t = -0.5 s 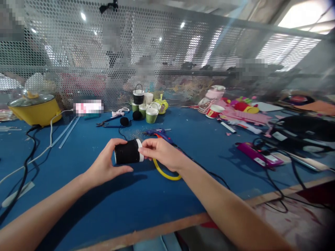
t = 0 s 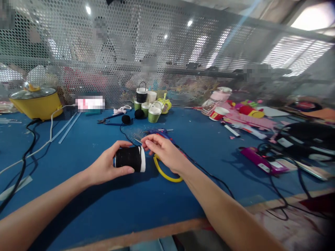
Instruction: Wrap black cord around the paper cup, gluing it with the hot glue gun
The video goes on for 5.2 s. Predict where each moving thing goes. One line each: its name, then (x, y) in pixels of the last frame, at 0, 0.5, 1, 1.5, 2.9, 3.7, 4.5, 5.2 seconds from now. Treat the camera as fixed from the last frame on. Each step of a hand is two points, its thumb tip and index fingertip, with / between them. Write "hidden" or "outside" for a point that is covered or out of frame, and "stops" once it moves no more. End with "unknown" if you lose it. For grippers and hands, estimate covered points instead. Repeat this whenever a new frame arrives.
paper cup wrapped in black cord: (130, 159) (132, 165) (133, 170) (130, 162) (124, 155) (124, 156) (125, 157) (126, 159)
blue hot glue gun: (155, 132) (155, 132) (155, 132) (155, 132) (161, 149) (160, 151) (161, 149) (162, 148)
black cord: (136, 141) (130, 143) (129, 142) (125, 138) stops
left hand: (133, 168)/(131, 146) (133, 175)/(134, 149) (135, 180)/(141, 150) (133, 172)/(136, 151) (127, 161)/(127, 146) (127, 161)/(127, 146) (128, 164)/(128, 147) (127, 169)/(131, 150)
right hand: (145, 141)/(143, 143) (143, 139)/(136, 147) (140, 129)/(128, 142) (164, 122)/(165, 129) (158, 157)/(158, 158) (159, 159)/(169, 167) (159, 158)/(162, 161) (160, 155)/(165, 161)

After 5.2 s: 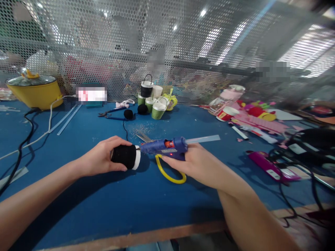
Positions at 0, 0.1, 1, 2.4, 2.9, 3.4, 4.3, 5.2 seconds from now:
paper cup wrapped in black cord: (126, 156) (126, 157) (126, 154) (127, 155) (130, 154) (134, 163) (135, 163) (136, 167)
blue hot glue gun: (167, 147) (166, 145) (166, 149) (162, 139) (163, 128) (164, 131) stops
black cord: (127, 134) (127, 134) (127, 134) (127, 134) (127, 134) (132, 137) (148, 139) (145, 140)
left hand: (127, 167)/(132, 146) (127, 168)/(133, 147) (128, 162)/(129, 144) (128, 166)/(131, 146) (130, 165)/(136, 144) (129, 172)/(142, 156) (136, 176)/(136, 151) (135, 182)/(140, 154)
right hand: (164, 155)/(169, 162) (163, 154)/(169, 161) (162, 157)/(166, 162) (157, 148)/(168, 158) (164, 128)/(167, 137) (133, 147)/(133, 154) (148, 134)/(146, 131) (145, 138)/(144, 135)

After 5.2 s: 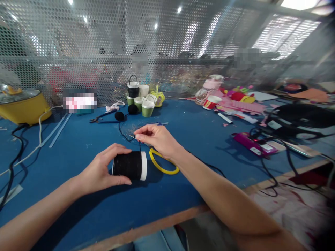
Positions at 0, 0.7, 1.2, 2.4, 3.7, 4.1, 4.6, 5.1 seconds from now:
paper cup wrapped in black cord: (130, 165) (130, 162) (129, 160) (124, 147) (128, 160) (129, 161) (130, 164) (125, 155)
black cord: (136, 139) (129, 142) (127, 142) (123, 135) (121, 140) (121, 139) (124, 139) (124, 134)
left hand: (130, 180)/(132, 152) (130, 177)/(131, 151) (130, 175)/(130, 149) (127, 163)/(121, 138) (130, 170)/(128, 147) (130, 172)/(129, 147) (131, 172)/(133, 151) (127, 163)/(128, 144)
right hand: (135, 137)/(135, 134) (133, 143)/(133, 140) (133, 143)/(133, 141) (132, 142)/(136, 148) (137, 130)/(129, 143) (135, 135)/(126, 149) (136, 129)/(129, 138) (160, 135)/(161, 133)

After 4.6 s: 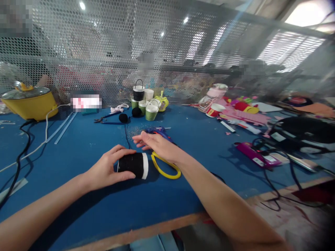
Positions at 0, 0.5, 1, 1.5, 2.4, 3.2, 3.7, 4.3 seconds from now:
paper cup wrapped in black cord: (133, 165) (128, 157) (124, 153) (122, 153) (122, 153) (123, 155) (124, 157) (124, 158)
blue hot glue gun: (157, 132) (157, 132) (159, 129) (159, 141) (159, 146) (160, 146) (162, 145) (160, 142)
left hand: (134, 173)/(136, 153) (130, 164)/(131, 146) (126, 157)/(127, 143) (125, 156)/(124, 143) (124, 156)/(123, 144) (125, 160)/(126, 145) (125, 164)/(127, 147) (124, 167)/(128, 148)
right hand: (140, 132)/(133, 140) (162, 139)/(163, 138) (156, 140)/(160, 143) (156, 150)/(162, 158) (156, 154)/(161, 159) (158, 154)/(165, 160) (159, 154)/(171, 163) (158, 152)/(170, 160)

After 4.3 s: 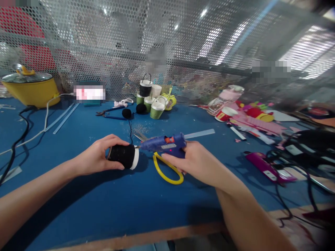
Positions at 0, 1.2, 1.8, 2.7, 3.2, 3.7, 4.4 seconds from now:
paper cup wrapped in black cord: (124, 156) (123, 153) (124, 154) (123, 150) (128, 158) (129, 157) (129, 162)
blue hot glue gun: (166, 144) (165, 148) (165, 145) (166, 125) (167, 128) (168, 134) (168, 134)
black cord: (131, 133) (131, 133) (131, 133) (131, 133) (131, 133) (134, 136) (137, 137)
left hand: (123, 165)/(129, 146) (125, 159)/(127, 142) (124, 161)/(127, 143) (126, 156)/(127, 139) (127, 167)/(132, 137) (129, 167)/(130, 135) (130, 171)/(133, 148)
right hand: (163, 154)/(174, 164) (162, 156)/(173, 167) (162, 155)/(166, 159) (165, 129)/(166, 135) (149, 135)/(150, 137) (137, 143)/(141, 145) (140, 140)/(138, 137)

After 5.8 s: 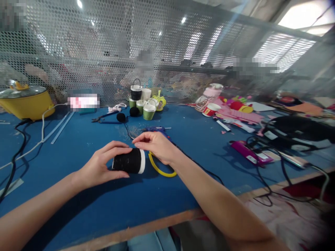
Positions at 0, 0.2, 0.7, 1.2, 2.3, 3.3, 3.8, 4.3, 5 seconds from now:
paper cup wrapped in black cord: (129, 160) (129, 160) (126, 151) (124, 152) (129, 165) (121, 155) stops
blue hot glue gun: (156, 130) (156, 130) (156, 130) (156, 130) (156, 130) (160, 121) (154, 136) (153, 140) (153, 143)
black cord: (130, 137) (130, 138) (133, 136) (128, 135) (126, 138) (124, 134) stops
left hand: (128, 173)/(133, 151) (127, 172)/(132, 150) (127, 163)/(128, 143) (125, 155)/(125, 139) (131, 173)/(133, 153) (124, 164)/(126, 145) (122, 162)/(125, 145) (122, 161)/(125, 144) (121, 159)/(122, 143)
right hand: (134, 145)/(133, 143) (134, 145)/(134, 143) (139, 129)/(141, 142) (133, 146)/(136, 150) (134, 134)/(129, 138) (158, 133)/(163, 136) (152, 148)/(161, 155) (153, 151)/(159, 156) (155, 153)/(164, 161)

